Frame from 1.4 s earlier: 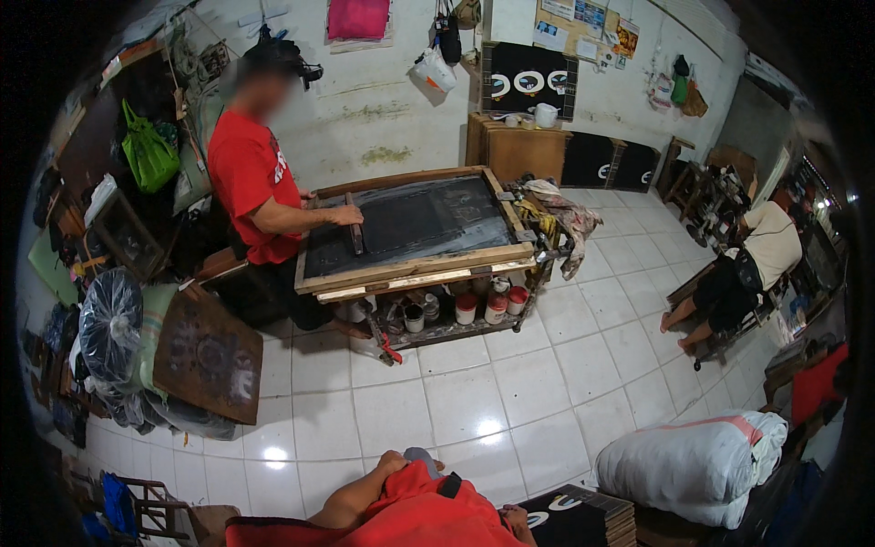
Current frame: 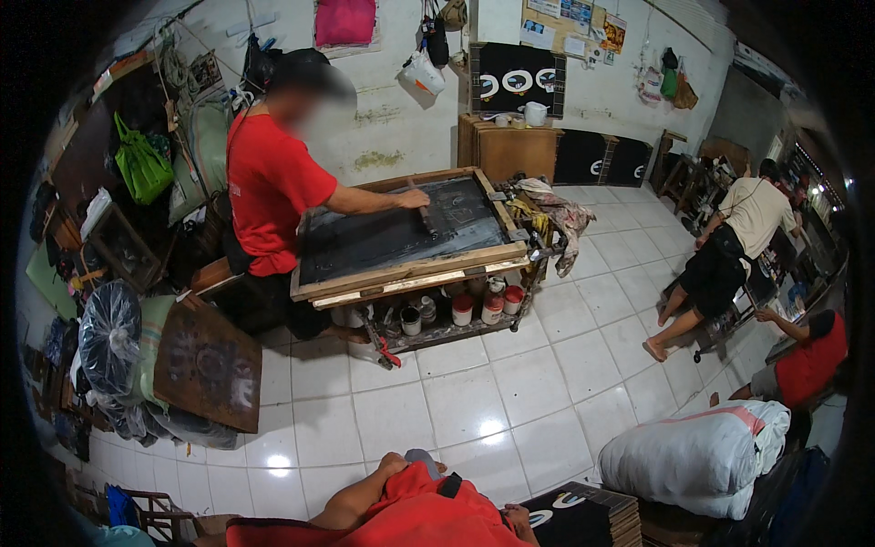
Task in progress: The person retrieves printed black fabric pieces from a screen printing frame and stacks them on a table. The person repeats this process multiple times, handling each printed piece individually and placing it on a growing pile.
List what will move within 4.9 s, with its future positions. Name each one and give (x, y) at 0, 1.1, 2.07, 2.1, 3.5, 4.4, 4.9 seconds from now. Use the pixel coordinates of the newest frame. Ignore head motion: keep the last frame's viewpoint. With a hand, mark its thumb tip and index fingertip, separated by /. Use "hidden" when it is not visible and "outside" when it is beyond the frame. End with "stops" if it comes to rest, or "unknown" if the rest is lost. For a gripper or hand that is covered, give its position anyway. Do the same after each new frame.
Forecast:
board with black cat-print fabric: hidden hidden hidden hidden (407, 234) (396, 209) (397, 177)
left hand: (411, 464)/(403, 466) (409, 466)/(400, 466) (410, 465)/(403, 467) (409, 465)/(403, 468) (310, 291)/(309, 293) (406, 148)/(412, 144) (428, 107)/(423, 116)
right hand: (503, 511)/(504, 507) (502, 510)/(504, 505) (503, 509)/(504, 504) (502, 509)/(503, 504) (420, 274)/(419, 271) (331, 256)/(343, 252) (331, 263)/(343, 262)

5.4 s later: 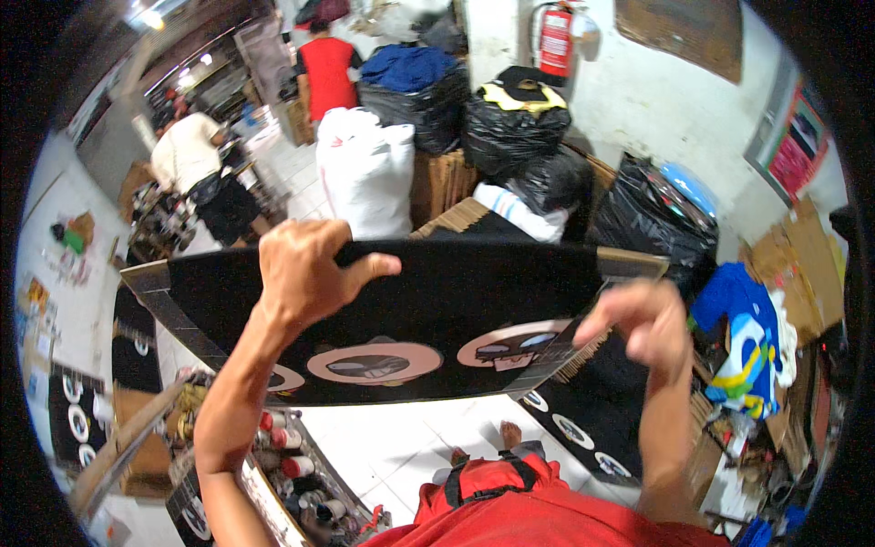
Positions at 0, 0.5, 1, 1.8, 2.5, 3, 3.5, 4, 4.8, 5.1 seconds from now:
board with black cat-print fabric: (396, 328) (459, 362) (514, 366) (565, 358) (530, 399) (566, 425) (575, 424) stops
left hand: (394, 268)/(331, 255) (460, 345)/(409, 329) (504, 357)/(463, 331) (555, 342)/(531, 313) (482, 476)/(462, 454) outside (474, 534)/(463, 535) (466, 543)/(459, 545) (462, 545)/outside (465, 535)/(457, 538)
right hand: (617, 355)/(583, 312) (515, 378)/(514, 390) (577, 340)/(571, 337) (632, 354)/(627, 326) (567, 441)/(561, 432) (592, 459)/(591, 454) (601, 454)/(600, 449) (608, 450)/(608, 445) (608, 451)/(609, 445) (608, 441)/(613, 438)

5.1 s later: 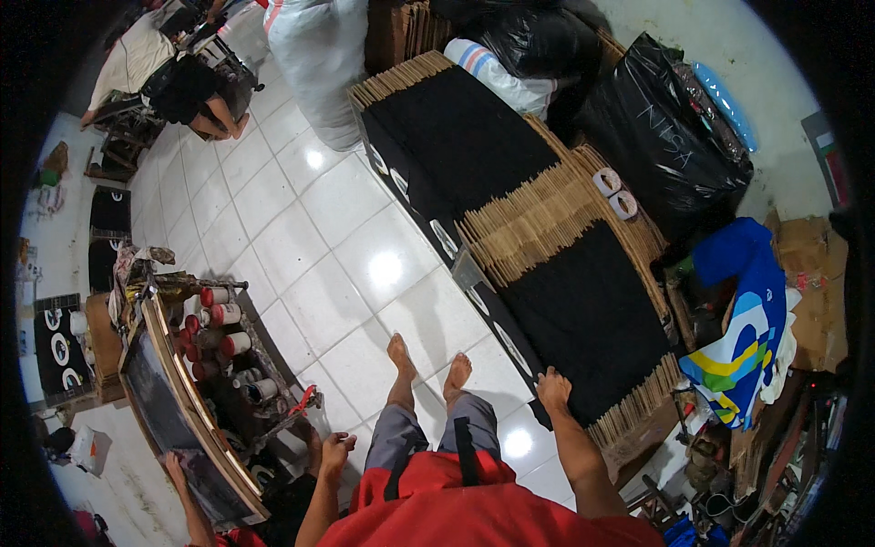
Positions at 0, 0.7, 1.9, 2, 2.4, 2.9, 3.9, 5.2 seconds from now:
board with black cat-print fabric: (509, 336) (492, 343) (529, 349) (527, 350) (526, 353) (524, 338) hidden hidden
left hand: (353, 437)/(349, 437) (341, 409)/(340, 416) (319, 293)/(327, 295) (316, 267)/(325, 267) (362, 251)/(363, 253) (378, 261)/(377, 266) (346, 375)/(351, 383) (325, 429)/(335, 435)
right hand: (541, 376)/(550, 374) (477, 374)/(489, 370) (485, 322)/(489, 324) (495, 353)/(497, 354) (482, 385)/(479, 388) (505, 345)/(506, 350) (499, 297)/(500, 302) (413, 271)/(415, 272)

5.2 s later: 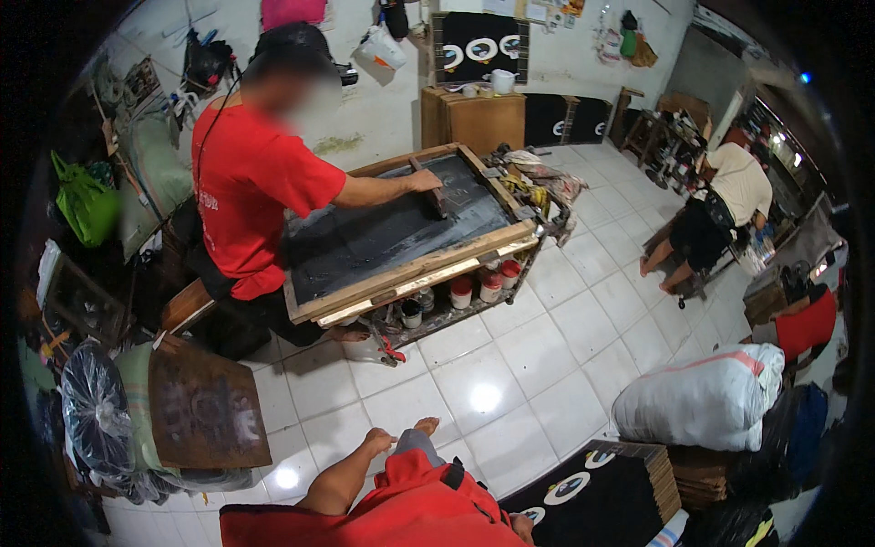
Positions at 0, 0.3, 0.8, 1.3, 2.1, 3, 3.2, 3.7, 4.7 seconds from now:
board with black cat-print fabric: hidden hidden hidden hidden hidden (404, 238) (398, 221) (399, 193) (542, 395)
left hand: (397, 440)/(391, 446) (391, 427)/(387, 433) (386, 463)/(382, 471) (393, 443)/(389, 449) (388, 455)/(383, 461) (325, 353)/(326, 353) (306, 309)/(302, 313) (289, 287)/(291, 292) (511, 268)/(512, 240)
right hand: (509, 515)/(508, 516) (516, 476)/(514, 474) (518, 493)/(522, 496) (515, 492)/(517, 493) (519, 491)/(516, 490) (515, 478)/(511, 478) (485, 423)/(483, 423) (432, 240)/(430, 235) (496, 530)/(509, 522)

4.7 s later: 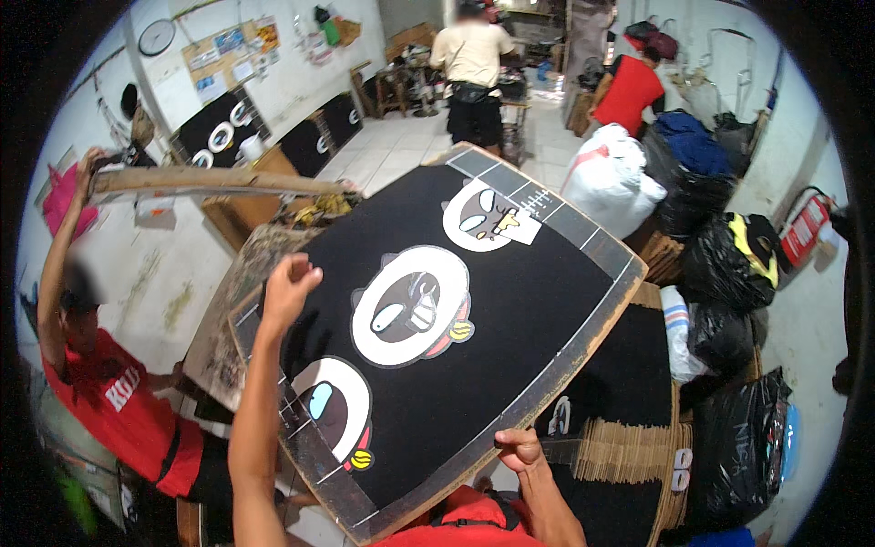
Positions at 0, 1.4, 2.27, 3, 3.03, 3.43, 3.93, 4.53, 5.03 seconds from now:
board with black cat-print fabric: (435, 328) (518, 361) (520, 384) (525, 368) (525, 371) (520, 401) (550, 370) (564, 348) (566, 347)
left hand: (318, 275)/(309, 261) (542, 318)/(530, 269) (539, 344)/(528, 299) (510, 389)/(535, 356) (503, 392)/(528, 357) (408, 418)/(413, 397) (394, 428)/(387, 420) (394, 480)/(386, 478) (395, 467)/(387, 466)
right hand: (501, 434)/(502, 420) (556, 417)/(548, 420) (604, 420)/(613, 392) (513, 420)/(520, 410) (510, 422)/(518, 413) (527, 432)/(535, 431) (561, 398)/(568, 396) (574, 372)/(579, 372) (575, 376)/(582, 376)

